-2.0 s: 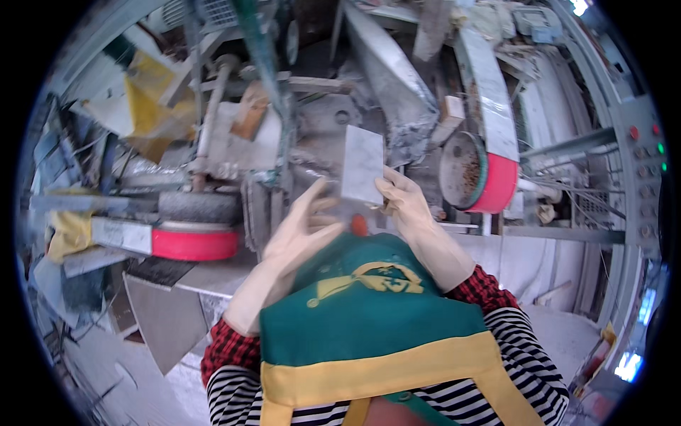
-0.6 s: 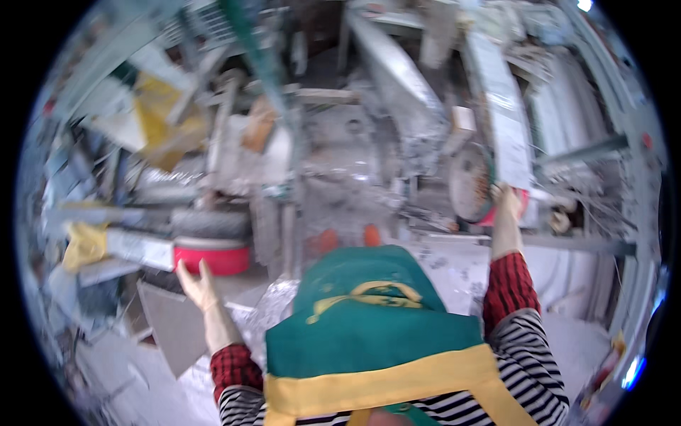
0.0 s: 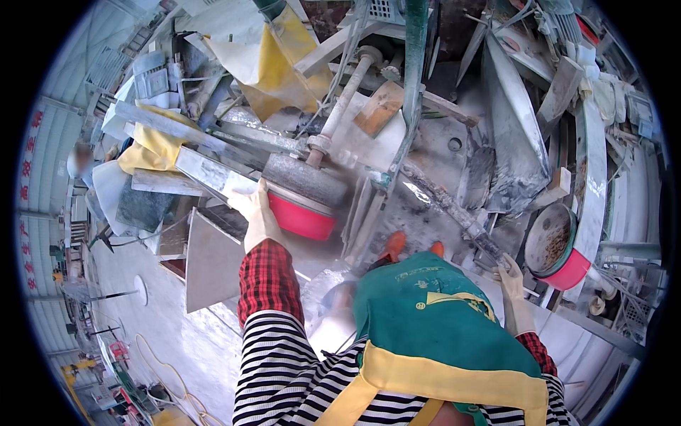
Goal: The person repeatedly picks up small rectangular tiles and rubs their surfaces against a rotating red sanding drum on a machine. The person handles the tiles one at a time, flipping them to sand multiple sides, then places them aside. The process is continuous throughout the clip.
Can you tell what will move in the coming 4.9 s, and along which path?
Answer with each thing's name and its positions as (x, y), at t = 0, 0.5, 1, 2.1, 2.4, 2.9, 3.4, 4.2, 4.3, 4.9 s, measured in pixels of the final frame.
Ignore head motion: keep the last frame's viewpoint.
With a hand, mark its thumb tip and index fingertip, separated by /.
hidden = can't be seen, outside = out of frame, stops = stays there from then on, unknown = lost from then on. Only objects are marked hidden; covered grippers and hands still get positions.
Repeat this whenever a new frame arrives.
small rectangular marble tile: (243, 190) (302, 225) (436, 215) (465, 217) (466, 232) (546, 230) (576, 255) (576, 246) (578, 251) hidden
left hand: (265, 179)/(232, 189) (307, 232)/(281, 219) (424, 229)/(408, 192) (451, 237)/(437, 185) (445, 186)/(428, 161) (381, 198)/(371, 166) (270, 196)/(249, 185) (286, 203)/(264, 190) (288, 204)/(266, 191) (303, 213)/(274, 201)
right hand: (500, 267)/(505, 254) (484, 257)/(485, 244) (444, 235)/(447, 195) (466, 245)/(463, 207) (472, 259)/(458, 229) (543, 249)/(546, 233) (569, 257)/(578, 259) (567, 249)/(570, 255) (562, 255)/(568, 255) (576, 248)/(579, 247)

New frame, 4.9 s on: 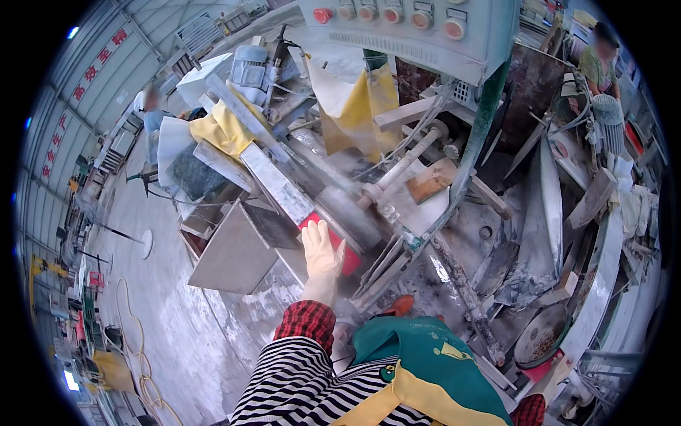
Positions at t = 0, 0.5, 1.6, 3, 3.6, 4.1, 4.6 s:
small gray-veined marble tile: (300, 210) (300, 210) (296, 220) (455, 279) (475, 299) (486, 299) (506, 311)
left hand: (332, 246)/(312, 227) (338, 252)/(317, 230) (340, 236)/(320, 215) (438, 276)/(435, 251) (457, 292)/(458, 267) (460, 293)/(463, 251) (484, 278)/(490, 263)
right hand: (563, 345)/(567, 345) (553, 364)/(557, 349) (477, 336)/(482, 326) (459, 287)/(461, 267) (483, 276)/(496, 258) (461, 318)/(470, 290) (484, 324)/(481, 301)

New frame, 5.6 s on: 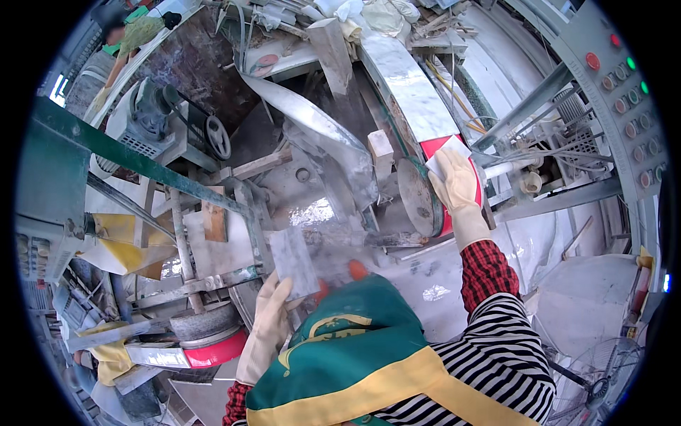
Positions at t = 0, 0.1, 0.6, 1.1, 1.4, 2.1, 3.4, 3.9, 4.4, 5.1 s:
small gray-veined marble tile: (293, 262) (287, 258) (280, 245) (282, 238) (330, 226) (460, 163) (462, 183) stops
small rectangular marble tile: (176, 358) (176, 358) (176, 358) (176, 358) (176, 358) (176, 358) (293, 241) (339, 278) (313, 280) (357, 244)
left hand: (288, 281)/(293, 263) (283, 280)/(287, 262) (274, 276)/(275, 261) (282, 269)/(287, 251) (320, 252)/(316, 227) (186, 348)/(180, 348) (315, 286)/(285, 248) (336, 298)/(336, 261) (310, 300)/(307, 263) (320, 312)/(298, 268)
right hand: (435, 172)/(441, 150) (434, 167)/(440, 150) (416, 149)/(424, 134) (411, 146)/(419, 132) (336, 237)/(340, 205) (449, 171)/(472, 168) (298, 272)/(296, 241) (351, 254)/(346, 251) (331, 297)/(322, 266) (364, 243)/(361, 223)

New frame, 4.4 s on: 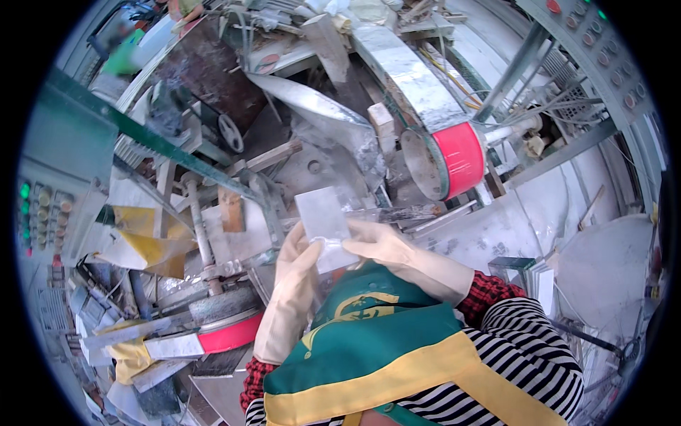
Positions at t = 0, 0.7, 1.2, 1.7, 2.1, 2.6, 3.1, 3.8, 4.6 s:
small rectangular marble tile: (326, 228) (362, 175) (453, 129) (451, 127) (450, 119) stops
small rectangular marble tile: (187, 345) (187, 345) (187, 345) (187, 345) (187, 345) (184, 345) (210, 341) (327, 233) (293, 256)
left hand: (323, 243)/(319, 215) (336, 269)/(312, 232) (227, 326)/(204, 324) (231, 325)/(208, 323) (201, 326)/(183, 337) (201, 323)/(190, 334) (225, 332)/(207, 336) (304, 240)/(302, 231) (286, 241)/(294, 237)
right hand: (344, 245)/(335, 222) (373, 198)/(369, 182) (447, 146)/(460, 140) (440, 143)/(454, 146) (460, 149)/(470, 143) (457, 148)/(457, 141) (354, 227)/(350, 220) (328, 228)/(322, 205) (312, 259)/(307, 226)

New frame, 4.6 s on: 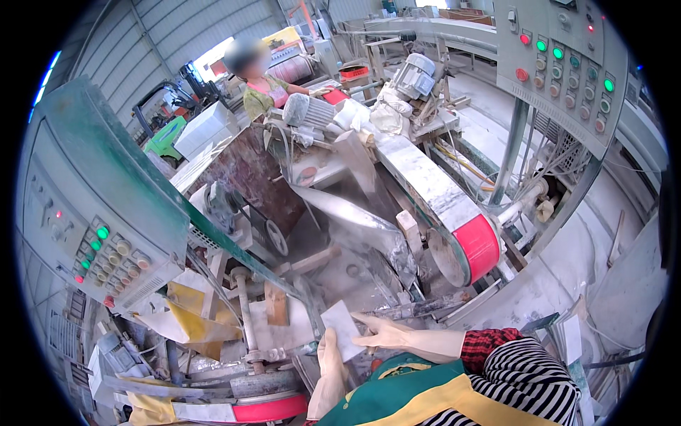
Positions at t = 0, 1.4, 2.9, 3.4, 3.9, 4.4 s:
small rectangular marble tile: (343, 330) (470, 224) (459, 220) stops
small rectangular marble tile: (219, 413) (219, 413) (219, 413) (249, 411) (326, 339) (344, 332)
left hand: (332, 329)/(338, 326) (257, 405)/(238, 402) (234, 404)/(219, 414) (266, 406)/(244, 413) (351, 352)/(325, 331) (341, 334)/(346, 330)
right hand: (355, 341)/(350, 316) (462, 237)/(475, 224) (459, 300)/(463, 295) (420, 307)/(417, 301) (354, 330)/(347, 322) (354, 332)/(345, 312)

